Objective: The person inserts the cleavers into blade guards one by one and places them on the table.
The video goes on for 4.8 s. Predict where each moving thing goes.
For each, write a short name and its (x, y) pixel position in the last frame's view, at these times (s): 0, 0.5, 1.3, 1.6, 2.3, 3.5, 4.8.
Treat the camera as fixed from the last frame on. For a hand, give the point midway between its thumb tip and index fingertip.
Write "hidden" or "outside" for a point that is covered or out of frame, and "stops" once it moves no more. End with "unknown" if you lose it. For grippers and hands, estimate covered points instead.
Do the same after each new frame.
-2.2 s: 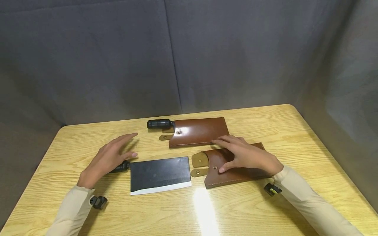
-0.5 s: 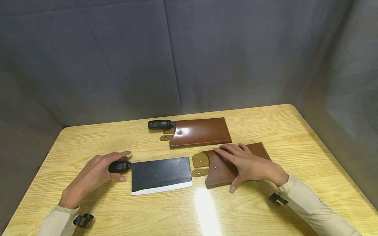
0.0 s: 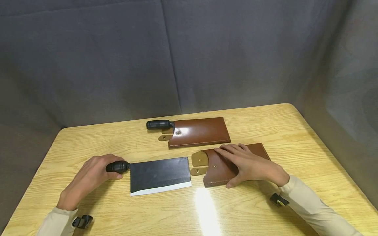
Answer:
black-handled cleaver: (154, 174) (153, 175) (156, 167) (158, 164) (162, 162) (164, 165) (167, 164)
brown leather blade guard: (232, 166) (232, 166) (230, 163) (228, 161) (225, 159) (225, 158) (216, 161)
left hand: (128, 167) (129, 164) (130, 161) (131, 159) (135, 159) (139, 157) (145, 154)
right hand: (219, 164) (219, 163) (218, 161) (216, 160) (214, 157) (211, 159) (201, 161)

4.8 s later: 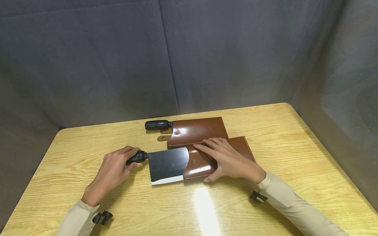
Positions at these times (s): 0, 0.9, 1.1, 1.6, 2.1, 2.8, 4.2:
black-handled cleaver: (165, 165) (166, 165) (167, 165) (166, 163) (165, 163) (162, 161) (157, 156)
brown leather blade guard: (214, 161) (212, 162) (213, 162) (206, 161) (205, 162) (199, 162) (194, 166)
left hand: (144, 154) (145, 153) (146, 154) (150, 152) (149, 152) (153, 152) (162, 155)

